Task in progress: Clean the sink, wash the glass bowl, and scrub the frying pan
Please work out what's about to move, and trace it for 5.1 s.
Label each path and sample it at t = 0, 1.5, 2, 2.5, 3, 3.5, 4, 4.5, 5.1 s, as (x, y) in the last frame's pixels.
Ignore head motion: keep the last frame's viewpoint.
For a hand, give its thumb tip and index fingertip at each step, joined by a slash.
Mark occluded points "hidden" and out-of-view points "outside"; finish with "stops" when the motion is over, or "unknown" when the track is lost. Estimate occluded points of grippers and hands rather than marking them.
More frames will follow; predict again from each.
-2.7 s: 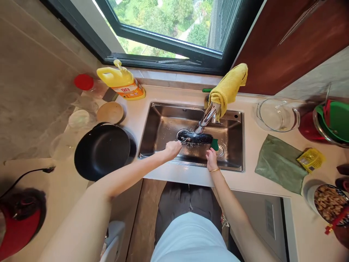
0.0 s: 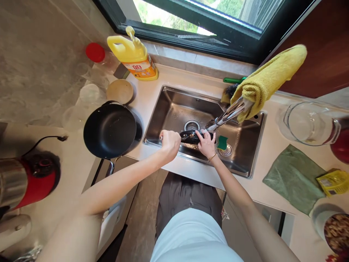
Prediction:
yellow and green sponge: (222, 143) (217, 142) (211, 138) (201, 137) (197, 135) (197, 135) (204, 134) (192, 137) (201, 141)
left hand: (176, 139)/(175, 140) (184, 137)/(184, 146) (189, 141)/(188, 149) (192, 144)/(191, 151) (192, 145)/(191, 151) (194, 148)/(191, 154) (203, 150)/(197, 155) (208, 143)/(204, 148) (215, 145)/(211, 149)
right hand: (201, 142)/(197, 131) (215, 132)/(216, 131) (207, 142)/(208, 137) (201, 140)/(197, 136) (197, 139)/(193, 138) (195, 138)/(192, 135) (200, 136)/(200, 134) (192, 140)/(193, 141) (196, 142)/(199, 142)

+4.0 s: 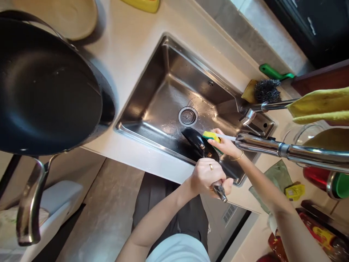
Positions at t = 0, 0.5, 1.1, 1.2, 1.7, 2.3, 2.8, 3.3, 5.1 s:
small black frying pan: (200, 145) (195, 144) (196, 146) (197, 147) (201, 138) (231, 136) (233, 141) (228, 152) hidden
yellow and green sponge: (211, 137) (193, 136) (203, 143) (198, 133) (231, 137) (206, 132) (205, 133) hidden (196, 131)
left hand: (229, 180)/(219, 185) (239, 170)/(230, 175) (245, 173)/(236, 175) (246, 173)/(234, 177) (227, 139)/(217, 137) (208, 143)/(208, 140) (238, 118)/(223, 128) (251, 123)/(227, 132) unknown
right hand: (208, 140)/(207, 136) (197, 142)/(195, 142) (201, 145)/(203, 144) (200, 138)/(200, 137) (231, 140)/(229, 138) (207, 138)/(204, 132) (201, 140)/(195, 136) (210, 136)/(203, 130) (190, 133)/(195, 124)

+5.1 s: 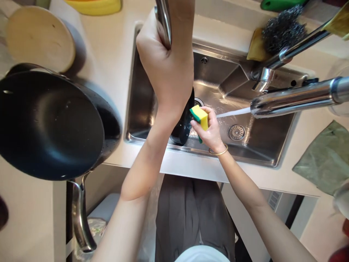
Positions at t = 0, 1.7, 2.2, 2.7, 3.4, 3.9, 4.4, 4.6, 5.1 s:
small black frying pan: hidden hidden hidden hidden (161, 110) (169, 101) (190, 111) (186, 105) (177, 108)
yellow and green sponge: (200, 116) (192, 109) (199, 117) (180, 113) (203, 114) (220, 115) (207, 116) (203, 115) (214, 117)
right hand: (193, 121)/(196, 109) (181, 119)/(173, 119) (198, 118)/(193, 119) (181, 116)/(173, 112) (192, 120)/(186, 121) (200, 119)/(192, 114) (200, 121)/(193, 114) (202, 120)/(195, 112) (206, 123)/(200, 115)

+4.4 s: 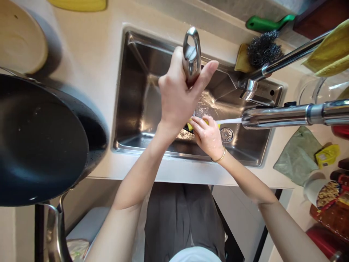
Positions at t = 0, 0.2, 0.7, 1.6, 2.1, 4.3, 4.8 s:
small black frying pan: (188, 126) (183, 119) (175, 122) (181, 125) (181, 127) (204, 122) (202, 126)
yellow and green sponge: (201, 124) (197, 123) (208, 124) (207, 126) (205, 132) (201, 132) (203, 131)
left hand: (225, 73)/(195, 80) (210, 68)/(195, 92) (223, 74)/(196, 103) (228, 75)/(200, 103) (229, 83)/(203, 109) (212, 83)/(198, 103) (203, 90)/(192, 115)
right hand: (194, 129)/(187, 122) (196, 128)/(189, 120) (200, 130)/(193, 123) (210, 129)/(204, 121) (209, 132)/(202, 123) (198, 136)/(191, 130) (203, 131)/(194, 125)

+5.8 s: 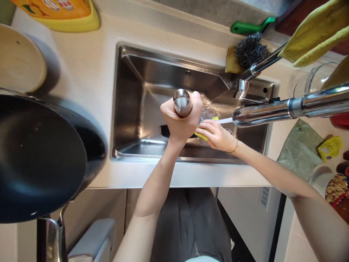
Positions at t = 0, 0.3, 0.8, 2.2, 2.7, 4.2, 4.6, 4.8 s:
small black frying pan: (166, 131) (169, 130) (169, 128) (168, 127) (191, 129) (183, 126) (177, 124) (182, 127)
yellow and green sponge: (206, 130) (209, 123) (210, 116) (212, 118) (209, 118) (188, 133) (188, 144) (198, 143)
left hand: (199, 92)/(188, 114) (204, 92)/(190, 117) (203, 89)/(188, 111) (207, 90)/(192, 113) (198, 88)/(185, 112) (169, 154)/(166, 162) (167, 162)/(164, 159) (167, 163)/(173, 151)
right hand: (202, 136)/(195, 133) (198, 133)/(194, 130) (198, 134)/(194, 136) (198, 130)/(197, 133) (208, 122)/(204, 115) (183, 137)/(182, 137) (186, 149)/(188, 147) (193, 148)/(199, 146)

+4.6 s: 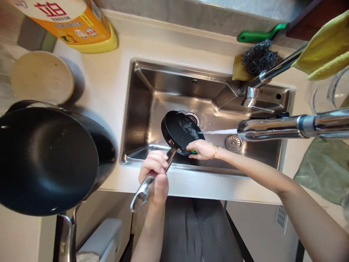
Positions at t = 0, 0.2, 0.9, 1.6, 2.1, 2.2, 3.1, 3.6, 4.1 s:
small black frying pan: (182, 132) (188, 134) (204, 128) (191, 131) (183, 125) (183, 126) (185, 122) (190, 123) (191, 124)
yellow and green sponge: (193, 151) (203, 151) (226, 152) (221, 131) (193, 125) (198, 119) (194, 132) (204, 129) (210, 118)
left hand: (167, 174)/(165, 170) (169, 173)/(176, 160) (223, 163)/(215, 170) (190, 166)/(187, 172) (182, 163)/(180, 167) (182, 163)/(180, 167) (182, 159)/(183, 164) stops
right hand: (190, 157)/(193, 155) (198, 156)/(204, 154) (220, 151)/(217, 143) (221, 128)/(228, 125) (185, 141)/(179, 134) (190, 134)/(185, 126) (193, 139)/(184, 134) (197, 140)/(189, 137) (208, 126)/(203, 119)

